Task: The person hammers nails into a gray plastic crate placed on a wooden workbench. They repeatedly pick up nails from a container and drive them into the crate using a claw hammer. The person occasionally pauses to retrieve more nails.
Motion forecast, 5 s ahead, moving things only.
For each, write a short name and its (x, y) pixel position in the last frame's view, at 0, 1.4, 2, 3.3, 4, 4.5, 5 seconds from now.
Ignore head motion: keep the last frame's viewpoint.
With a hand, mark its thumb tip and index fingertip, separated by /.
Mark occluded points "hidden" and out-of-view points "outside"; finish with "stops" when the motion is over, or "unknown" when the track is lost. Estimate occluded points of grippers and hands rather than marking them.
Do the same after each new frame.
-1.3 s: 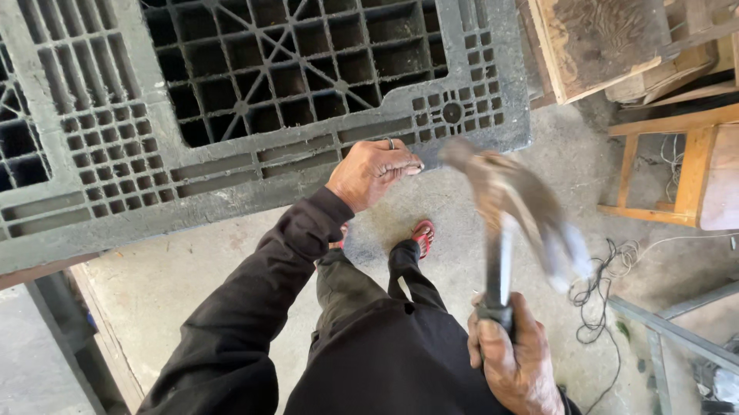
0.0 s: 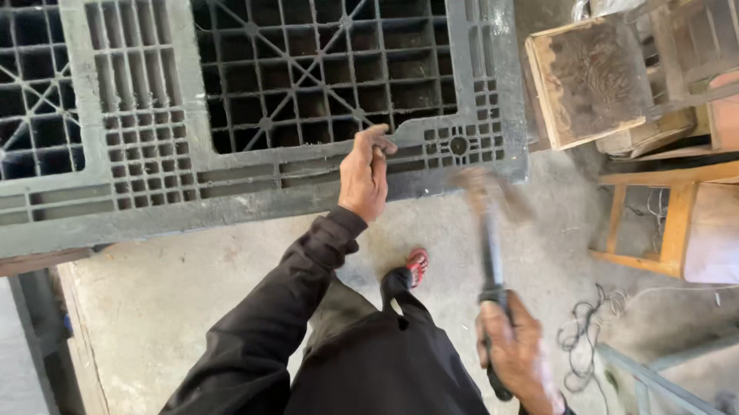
claw hammer with black grip: (490, 254) (486, 247) (485, 263) (460, 271) (484, 267) (660, 347) (663, 344)
steel nail: hidden hidden (421, 174) (429, 196) (431, 193) hidden hidden
left hand: (373, 149)/(380, 125) (366, 131)/(368, 122) (417, 182)/(415, 172) (415, 204)/(429, 194) (420, 200)/(431, 191) (374, 157)/(375, 111) (375, 158)/(377, 110)
right hand: (496, 310)/(489, 308) (488, 306)/(485, 310) (472, 303)/(467, 309) (464, 322)/(458, 331) (487, 323)/(475, 325) (582, 343)/(529, 322) (559, 340)/(537, 313)

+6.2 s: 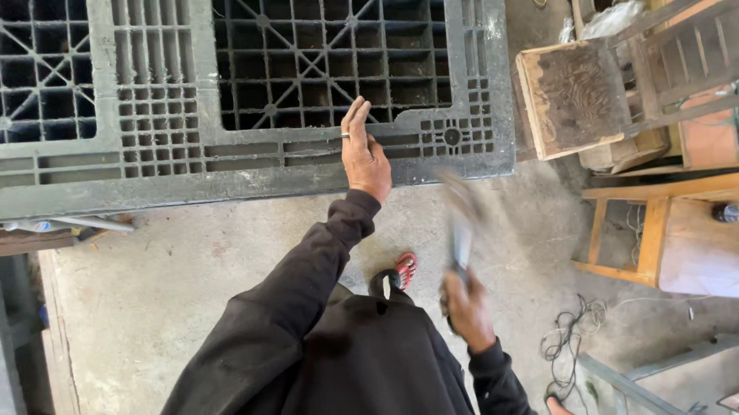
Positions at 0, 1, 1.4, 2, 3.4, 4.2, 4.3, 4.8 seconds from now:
claw hammer with black grip: (461, 246) (441, 331) (461, 308) (483, 290) (498, 129) outside outside outside
left hand: (365, 139)/(370, 97) (430, 195)/(434, 140) (430, 191)/(444, 134) (432, 190)/(417, 120) (370, 128)/(364, 135) (453, 2)/outside (446, 12)/outside (430, 18)/outside
right hand: (457, 280)/(453, 286) (441, 353)/(433, 366) (461, 335)/(458, 348) (490, 321)/(486, 324) (522, 149)/(518, 157) (572, 9)/(569, 16) outside/(565, 3) outside

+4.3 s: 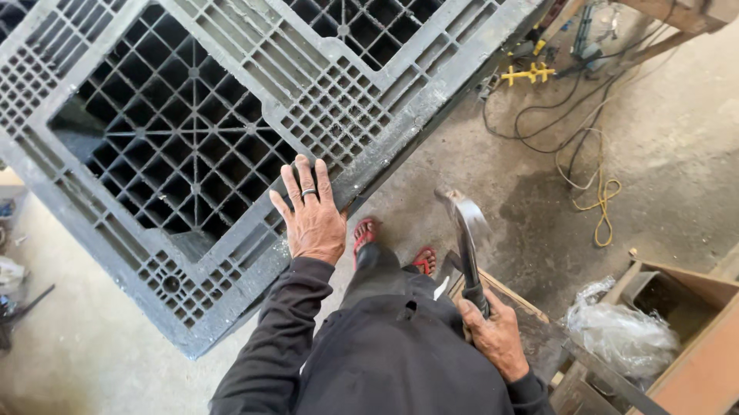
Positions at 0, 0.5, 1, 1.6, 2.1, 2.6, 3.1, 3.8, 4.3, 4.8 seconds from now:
claw hammer with black grip: (470, 267) (442, 200) (457, 193) (535, 94) (541, 37) outside outside outside outside outside
left hand: (345, 210)/(316, 162) (325, 203)/(312, 157) (369, 182)/(316, 144) (447, 31)/(430, 12) outside outside outside outside outside outside
right hand: (460, 301)/(462, 304) (444, 236)/(446, 241) (455, 239)/(457, 244) (538, 150)/(541, 159) (548, 87)/(550, 98) outside outside outside outside outside

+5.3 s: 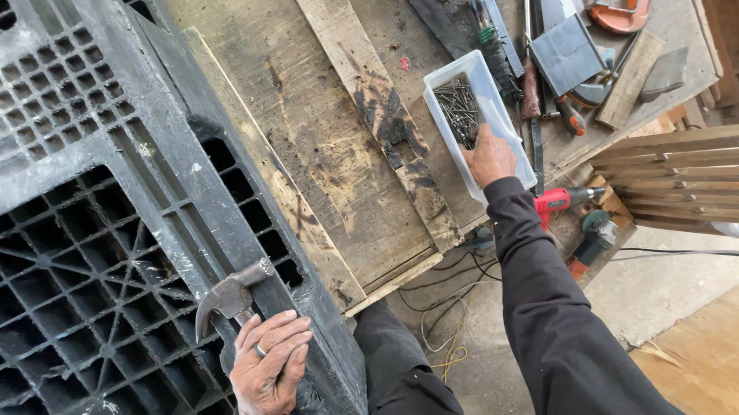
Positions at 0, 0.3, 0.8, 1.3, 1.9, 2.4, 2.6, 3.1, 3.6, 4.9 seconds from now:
claw hammer with black grip: (260, 340) (259, 343) (244, 334) (244, 334) (244, 334) (244, 334) (244, 334) (244, 334) (244, 334) outside
handful of steel nails: hidden (485, 151) (518, 148) (493, 148) (436, 197) (436, 216) (421, 231) (318, 337) (237, 412) outside
left hand: (306, 343)/(306, 335) (339, 325)/(336, 314) (504, 139)/(488, 127) (484, 93)/(523, 120) (445, 142)/(463, 144) (427, 165)/(444, 188) (407, 183)/(426, 206) (291, 314)/(328, 320) (205, 392)/(221, 376) outside
right hand: (449, 140)/(475, 129) (468, 144)/(480, 134) (507, 146)/(503, 149) (504, 152)/(509, 137) (464, 149)/(476, 142) (493, 174)/(493, 170) (460, 258)/(460, 242) (319, 357)/(288, 352) (305, 290)/(299, 256) outside

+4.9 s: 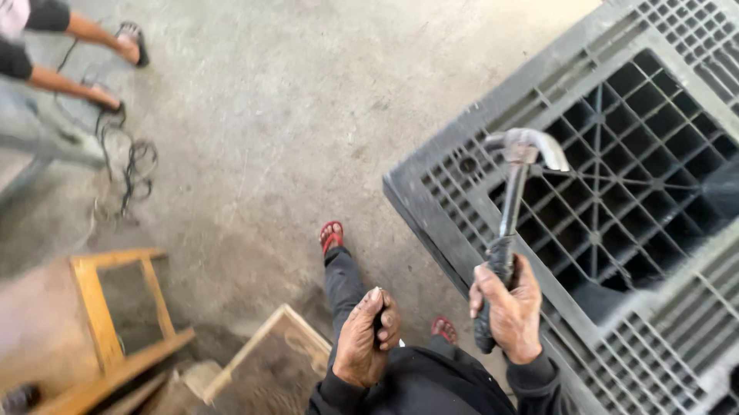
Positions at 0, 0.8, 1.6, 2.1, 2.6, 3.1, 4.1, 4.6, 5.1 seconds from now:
claw hammer with black grip: (507, 225) (527, 181) (492, 15) outside outside outside outside outside outside
handful of steel nails: (378, 323) (366, 94) outside outside hidden hidden hidden hidden hidden
steel nail: hidden hidden hidden hidden hidden hidden hidden outside (614, 4)
left hand: (373, 293)/(384, 304) (387, 86)/(387, 97) outside outside outside (738, 3)/outside (592, 61)/(586, 66) outside (611, 2)/(613, 9)
right hand: (484, 273)/(491, 262) (474, 249)/(486, 251) (429, 64)/(430, 77) (501, 23)/(500, 36) outside outside outside outside outside

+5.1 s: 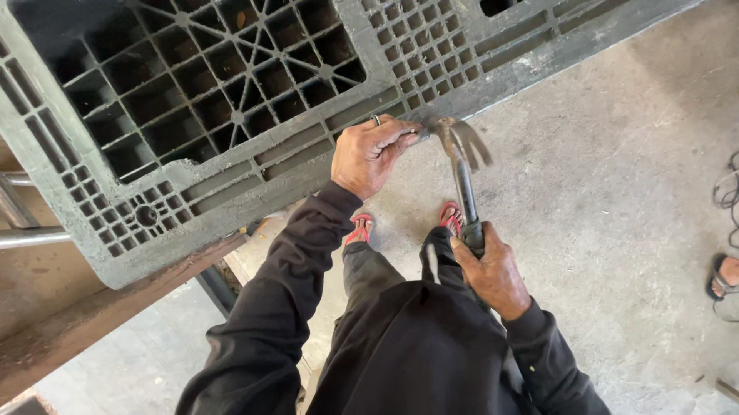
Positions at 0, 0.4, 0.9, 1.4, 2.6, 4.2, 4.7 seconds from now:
claw hammer with black grip: (466, 198) (461, 204) (495, 223) (493, 223) (494, 198) (511, 171) (494, 187)
left hand: (414, 139)/(414, 129) (414, 140)/(415, 127) (414, 143)/(419, 132) (416, 144)/(418, 133) (363, 92)/(361, 83) (325, 72)/(325, 71) (333, 73)/(316, 56)
right hand: (453, 237)/(468, 240) (453, 247)/(462, 251) (477, 265)/(478, 262) (475, 262)/(482, 261) (490, 252)/(492, 257) (523, 204)/(528, 213) (506, 218)/(508, 227)

